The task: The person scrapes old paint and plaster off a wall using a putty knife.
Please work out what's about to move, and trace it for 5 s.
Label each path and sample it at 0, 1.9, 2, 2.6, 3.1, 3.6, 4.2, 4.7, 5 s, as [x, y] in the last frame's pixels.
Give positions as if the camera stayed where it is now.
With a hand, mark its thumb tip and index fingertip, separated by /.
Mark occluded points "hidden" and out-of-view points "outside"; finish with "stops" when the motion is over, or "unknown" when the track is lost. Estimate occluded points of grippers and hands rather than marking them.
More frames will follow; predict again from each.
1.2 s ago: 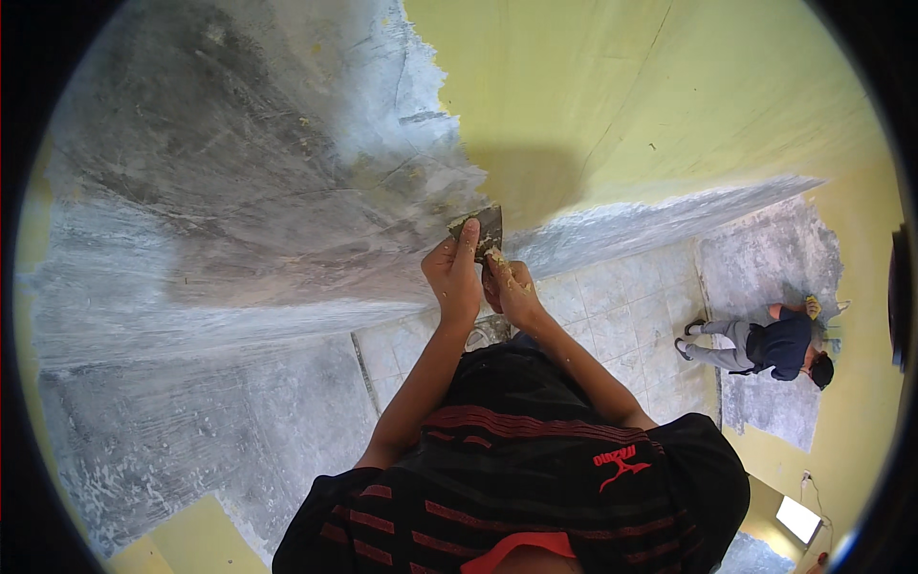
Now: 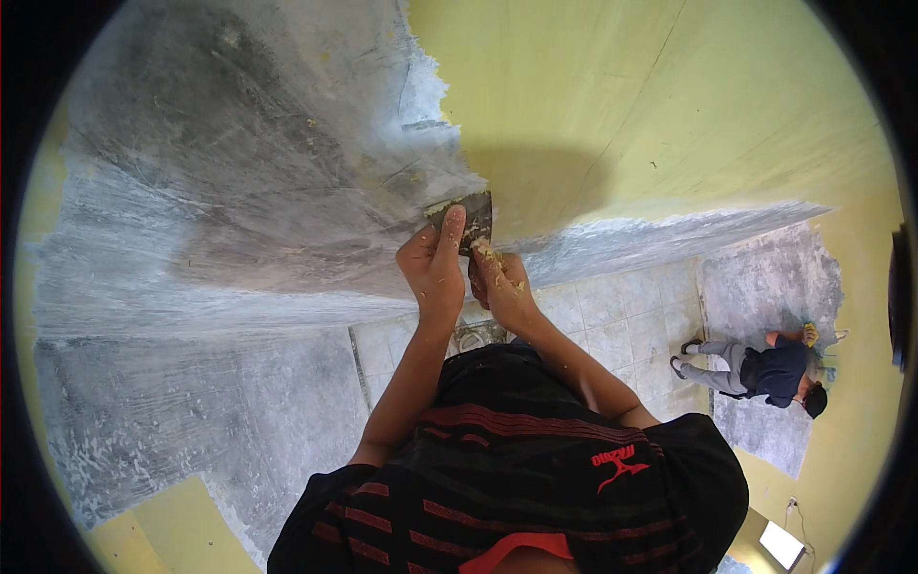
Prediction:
metal putty knife with wooden handle: [475, 235] [464, 232] [463, 229] [448, 158] [446, 218] [444, 197] [441, 195] [441, 202] [444, 206]
left hand: [455, 211]/[453, 255] [439, 198]/[446, 235] [442, 191]/[441, 246] [412, 105]/[429, 151] [417, 169]/[434, 195] [412, 148]/[431, 181] [411, 134]/[421, 195] stops
right hand: [478, 246]/[476, 282] [473, 244]/[465, 282] [473, 244]/[461, 282] [464, 182]/[447, 245] [466, 222]/[443, 280] [468, 201]/[454, 272] [466, 202]/[452, 274] [464, 205]/[452, 275] [462, 211]/[453, 285]

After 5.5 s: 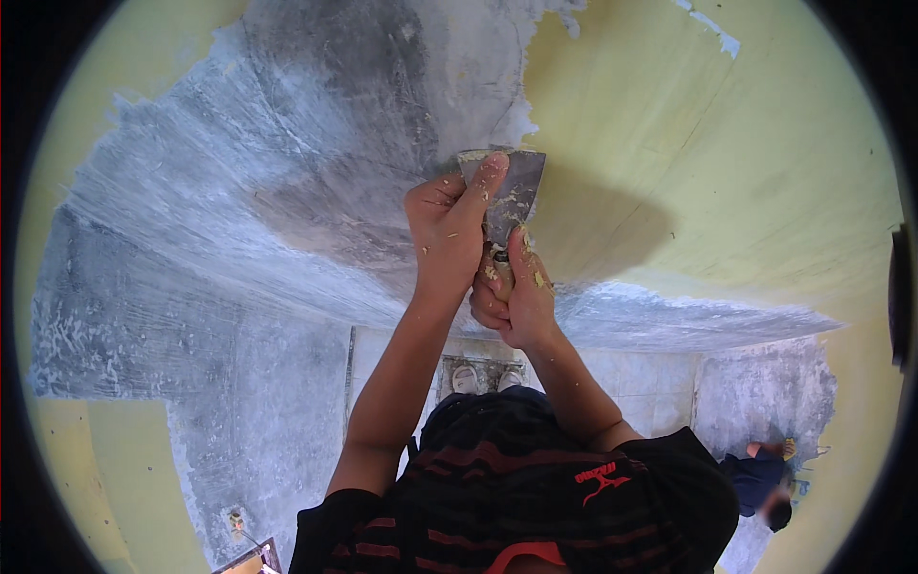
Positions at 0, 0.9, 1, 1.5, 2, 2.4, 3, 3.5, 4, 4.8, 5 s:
metal putty knife with wooden handle: [503, 215] [514, 224] [516, 221] [530, 226] [548, 273] [520, 296] [513, 301] [514, 300] [512, 290] stops
left hand: [495, 162]/[487, 206] [505, 176]/[506, 213] [508, 171]/[503, 212] [495, 207]/[492, 222] [518, 271]/[524, 266] [514, 289]/[516, 294] [511, 286]/[514, 294] [509, 290]/[513, 296] [508, 281]/[513, 284] stops
right hand: [522, 225]/[497, 283] [529, 229]/[497, 265] [530, 225]/[497, 262] [546, 242]/[517, 291] [561, 280]/[536, 317] [525, 307]/[515, 332] [514, 307]/[504, 329] [515, 309]/[507, 330] [512, 301]/[505, 322] stops

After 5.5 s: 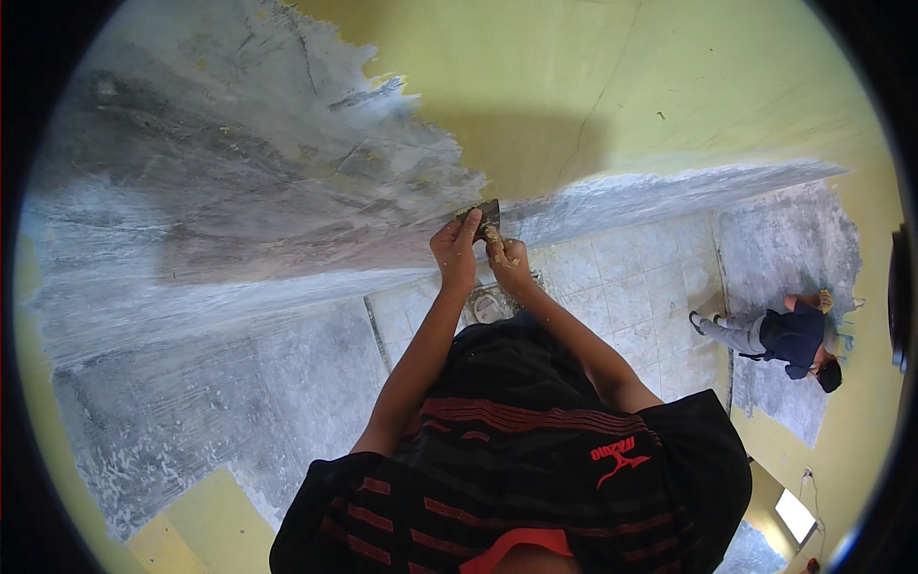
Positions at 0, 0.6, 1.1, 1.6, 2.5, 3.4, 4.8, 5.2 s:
metal putty knife with wooden handle: [488, 224] [483, 225] [474, 230] [476, 230] [476, 228] [468, 219] [479, 221] [477, 217]
left hand: [472, 216]/[477, 214] [468, 216]/[475, 217] [459, 223]/[465, 225] [460, 219]/[458, 244] [461, 220]/[464, 228] [453, 209]/[460, 216] [464, 208]/[455, 241] [462, 202]/[455, 239]

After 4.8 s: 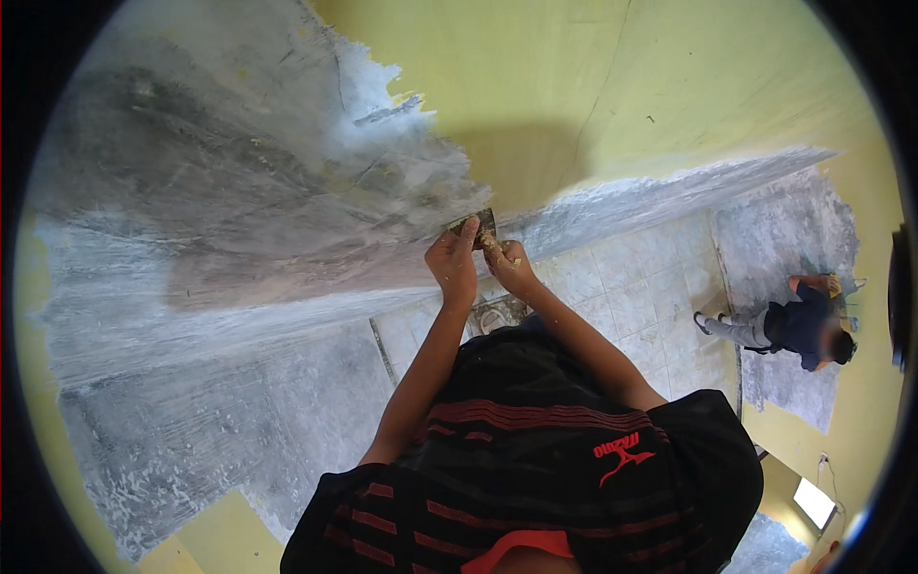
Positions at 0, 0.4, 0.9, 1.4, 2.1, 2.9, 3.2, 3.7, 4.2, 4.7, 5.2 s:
metal putty knife with wooden handle: [485, 234] [483, 229] [489, 239] [490, 235] [490, 237] [487, 232] [485, 228] [489, 231] [489, 226] [485, 222] [478, 211]
left hand: [470, 221]/[463, 254] [469, 214]/[463, 251] [474, 228]/[476, 245] [471, 218]/[472, 246] [475, 222]/[471, 250] [476, 218]/[476, 243] [471, 213]/[474, 233] [473, 214]/[477, 234] [470, 206]/[469, 244] [472, 202]/[476, 232] [457, 193]/[456, 214]

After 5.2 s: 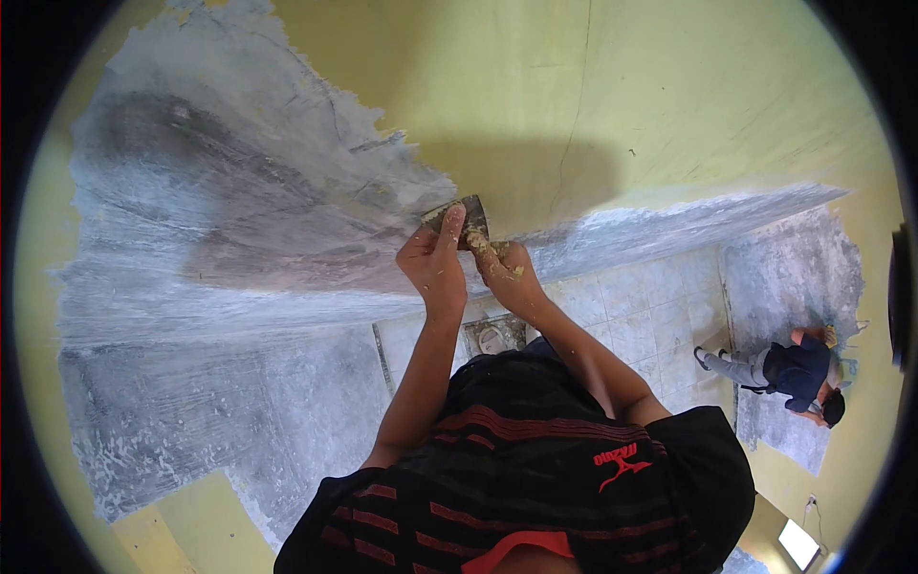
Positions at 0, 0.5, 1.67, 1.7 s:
left hand: [452, 213]/[450, 232] [454, 214]/[460, 223] [446, 203]/[437, 247] [450, 206]/[441, 249]

